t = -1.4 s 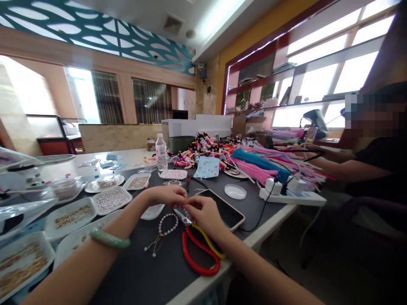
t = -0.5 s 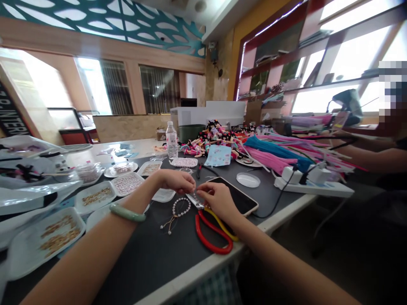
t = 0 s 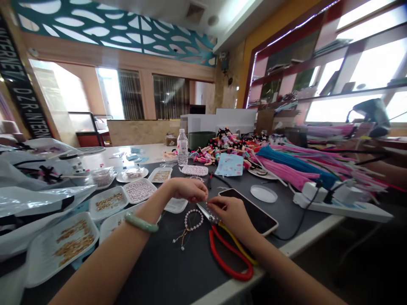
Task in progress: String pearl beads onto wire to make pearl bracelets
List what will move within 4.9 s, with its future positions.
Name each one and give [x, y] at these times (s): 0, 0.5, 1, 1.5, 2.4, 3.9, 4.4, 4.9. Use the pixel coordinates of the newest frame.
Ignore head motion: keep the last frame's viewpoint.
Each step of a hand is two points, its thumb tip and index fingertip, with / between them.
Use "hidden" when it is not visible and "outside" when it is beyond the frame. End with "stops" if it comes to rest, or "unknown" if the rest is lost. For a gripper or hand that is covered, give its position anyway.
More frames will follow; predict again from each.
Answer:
pearl bead strand on wire: [211, 213] [216, 211] [221, 215] [224, 216] [222, 220] stops
left hand: [204, 201]/[205, 200] [207, 198]/[206, 197] [214, 193]/[212, 192] [217, 193]/[216, 192] [214, 193]/[213, 191] [219, 196]/[218, 195] [218, 192]/[217, 191] [219, 193]/[217, 192]
right hand: [210, 203]/[206, 205] [213, 198]/[210, 202] [217, 194]/[215, 198] [221, 191]/[219, 194] [219, 195]/[218, 198] [220, 199]/[217, 201] [220, 194]/[220, 196] [222, 198]/[219, 202]

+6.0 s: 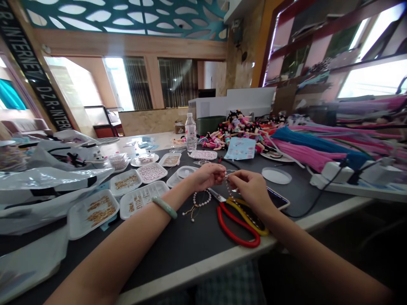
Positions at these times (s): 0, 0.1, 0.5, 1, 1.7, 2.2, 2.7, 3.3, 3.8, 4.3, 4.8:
right hand: [230, 176]/[228, 182] [230, 176]/[228, 181] [229, 176]/[227, 182] [230, 176]/[227, 180] [230, 176]/[227, 180] [231, 176]/[228, 180] [230, 175]/[228, 179] [232, 173]/[230, 178] [234, 171]/[232, 175] [235, 172]/[230, 175] [236, 171]/[229, 173]

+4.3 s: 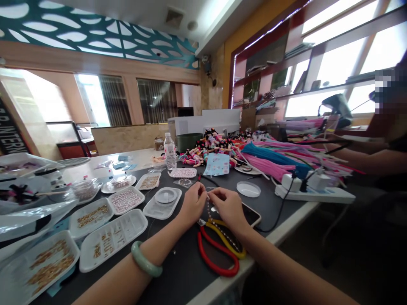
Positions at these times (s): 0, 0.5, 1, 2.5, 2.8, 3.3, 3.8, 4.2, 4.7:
pearl bead strand on wire: [211, 219] [211, 220] [213, 220] [211, 222] [211, 221] [209, 213] [198, 211] stops
left hand: [205, 193]/[206, 196] [205, 192]/[207, 194] [210, 195]/[211, 197] [208, 197]/[210, 198] [208, 197]/[208, 197] [201, 189]/[200, 191] [190, 183]/[190, 186] stops
right hand: [211, 194]/[208, 197] [212, 193]/[207, 195] [215, 197]/[210, 189] [208, 198]/[207, 198] [207, 197]/[206, 198] [209, 197]/[205, 198] [208, 202]/[204, 201] [210, 203]/[207, 206] [211, 204]/[209, 208]

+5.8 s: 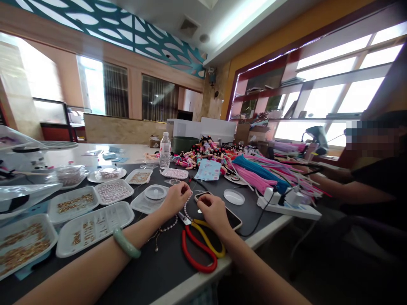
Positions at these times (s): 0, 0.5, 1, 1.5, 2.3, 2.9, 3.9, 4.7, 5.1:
left hand: [190, 191]/[189, 194] [189, 190]/[188, 194] [197, 194]/[196, 198] [199, 195]/[198, 198] [198, 198]/[198, 200] stops
right hand: [200, 202]/[197, 206] [200, 202]/[197, 206] [201, 196]/[198, 191] [200, 194]/[199, 193] [200, 199]/[198, 198] [199, 200]/[196, 201] stops

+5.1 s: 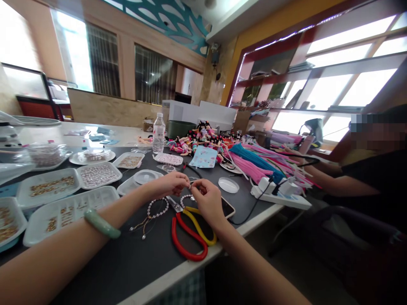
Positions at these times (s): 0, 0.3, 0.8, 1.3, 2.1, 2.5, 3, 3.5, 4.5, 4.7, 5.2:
left hand: [190, 187]/[188, 187] [192, 188]/[189, 188] [190, 189]/[187, 189] [190, 189]/[188, 189] [190, 190]/[187, 190] [189, 190]/[187, 190] [187, 191]/[185, 192] [185, 192]/[185, 192] [187, 188]/[183, 195] [187, 188]/[185, 194] [186, 186]/[186, 190]
right hand: [194, 189]/[191, 189] [193, 189]/[190, 190] [193, 189]/[190, 191] [192, 189]/[190, 190] [191, 190]/[190, 193] [191, 191]/[189, 194] stops

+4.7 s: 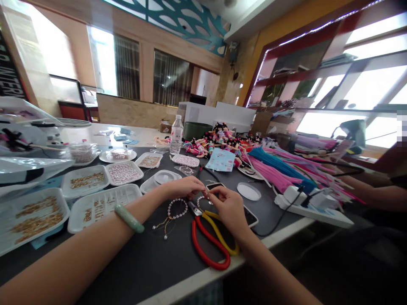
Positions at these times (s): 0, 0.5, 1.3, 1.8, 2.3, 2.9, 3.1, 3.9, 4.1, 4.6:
left hand: [209, 191]/[206, 198] [207, 189]/[207, 193] [209, 187]/[209, 190] [208, 194]/[208, 194] [209, 196]/[207, 196] [209, 195]/[206, 197] [209, 194]/[206, 195] [209, 193]/[205, 194] [211, 191]/[205, 194] [208, 187]/[204, 189]
right hand: [210, 194]/[208, 198] [210, 195]/[207, 199] [210, 196]/[208, 200] [210, 195]/[208, 199] [210, 195]/[208, 199] [218, 185]/[230, 170] [212, 190]/[209, 187] [210, 193]/[206, 192] [211, 193]/[206, 192] [213, 190]/[209, 191]

